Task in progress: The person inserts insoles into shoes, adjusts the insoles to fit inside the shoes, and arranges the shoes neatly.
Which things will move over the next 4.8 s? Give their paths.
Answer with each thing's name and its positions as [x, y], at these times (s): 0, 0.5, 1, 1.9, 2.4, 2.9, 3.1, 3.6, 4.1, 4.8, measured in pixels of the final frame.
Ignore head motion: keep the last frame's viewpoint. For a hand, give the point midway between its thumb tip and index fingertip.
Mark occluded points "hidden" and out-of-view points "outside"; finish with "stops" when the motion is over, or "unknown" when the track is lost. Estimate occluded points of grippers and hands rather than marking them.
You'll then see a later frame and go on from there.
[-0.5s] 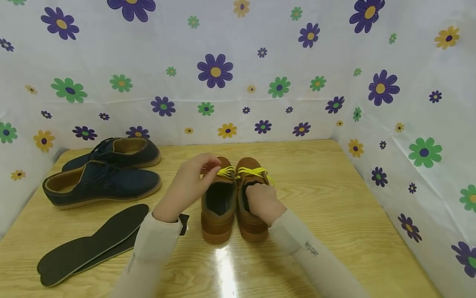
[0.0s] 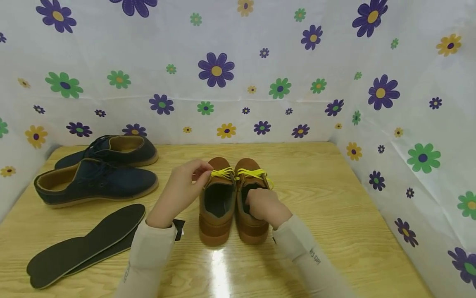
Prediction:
brown shoe with yellow laces: [251, 201] [251, 202] [251, 201] [268, 197] [278, 196] stops
brown shoe with yellow laces: [217, 202] [217, 202] [217, 202] [217, 202] [217, 202] [216, 202] [217, 202] [217, 201] [224, 200] [236, 197]
left hand: [206, 171] [198, 174] [197, 174] [200, 175] [200, 180] [201, 188] [201, 189] [198, 190] [207, 189] [220, 182]
right hand: [243, 205] [251, 193] [256, 197] [276, 190] [284, 189] [284, 179] [248, 186] [224, 202] [233, 200] [241, 195]

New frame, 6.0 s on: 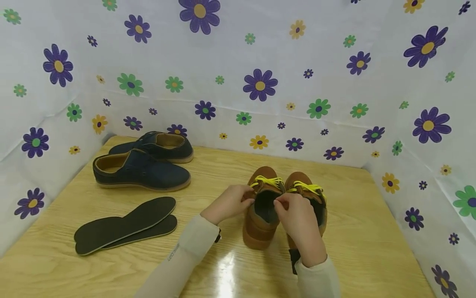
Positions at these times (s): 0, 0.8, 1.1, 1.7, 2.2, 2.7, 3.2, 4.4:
navy blue shoe: [155, 147] [155, 147] [155, 147] [155, 147] [155, 147] [152, 145] [153, 145] [173, 149]
left hand: [246, 193] [236, 202] [225, 191] [197, 152] [181, 138] [176, 137] [182, 145] [197, 151]

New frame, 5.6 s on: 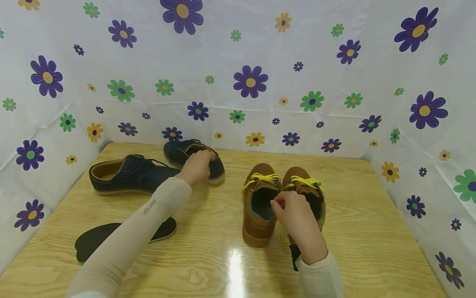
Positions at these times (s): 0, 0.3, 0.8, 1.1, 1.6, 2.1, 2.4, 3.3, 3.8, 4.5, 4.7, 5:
navy blue shoe: [193, 159] [201, 163] [210, 171] [214, 176] [218, 184] [220, 191] [220, 194] [220, 200] [213, 203] stops
left hand: [205, 164] [208, 168] [210, 179] [209, 186] [208, 196] [207, 204] [206, 209] [203, 214] [194, 201] [138, 197] [137, 210] [140, 211]

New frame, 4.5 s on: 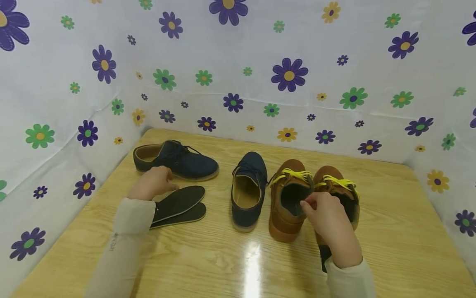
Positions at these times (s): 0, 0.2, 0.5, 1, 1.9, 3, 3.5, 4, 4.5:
black insole: [165, 207] [164, 206] [163, 206] [164, 206] [187, 186] [235, 170] [249, 158] [260, 157] [258, 155]
left hand: [174, 181] [172, 193] [175, 194] [174, 190] [191, 171] [222, 156] [226, 147] [232, 148] [228, 146]
right hand: [290, 201] [289, 202] [288, 203] [288, 203] [290, 203] [291, 203] [290, 189] [273, 174] [266, 178]

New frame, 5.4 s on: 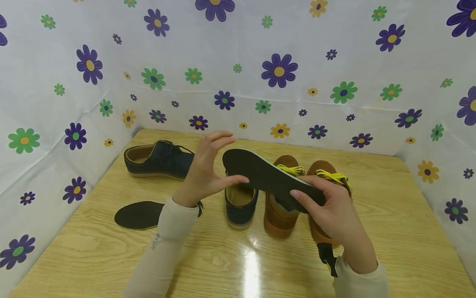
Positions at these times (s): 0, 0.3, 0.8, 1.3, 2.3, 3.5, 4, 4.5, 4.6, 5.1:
navy blue shoe: [242, 196] [242, 196] [242, 196] [242, 196] [237, 188] [230, 184] stops
black insole: [273, 179] [280, 185] [277, 187] [263, 188] [278, 179] [247, 208] [240, 205] [238, 206] [238, 206] [237, 210]
left hand: [233, 159] [254, 176] [252, 180] [246, 186] [231, 167] [233, 171] stops
right hand: [282, 186] [285, 187] [286, 188] [263, 189] [270, 180] [242, 204] [234, 198] [230, 196] [229, 195] [227, 199]

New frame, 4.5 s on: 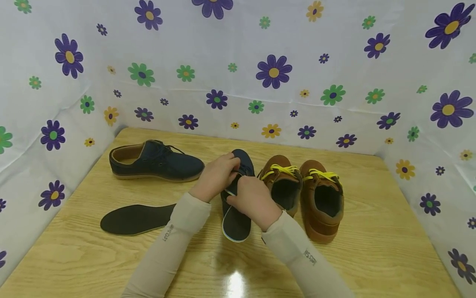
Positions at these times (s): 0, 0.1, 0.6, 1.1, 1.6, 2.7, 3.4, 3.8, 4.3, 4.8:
black insole: [237, 207] [237, 207] [236, 211] [236, 208] [235, 205] [232, 196] [233, 194] [230, 196] hidden hidden
right hand: [228, 197] [227, 196] [225, 201] [225, 216] [228, 203] [225, 193] [225, 201] [226, 193] stops

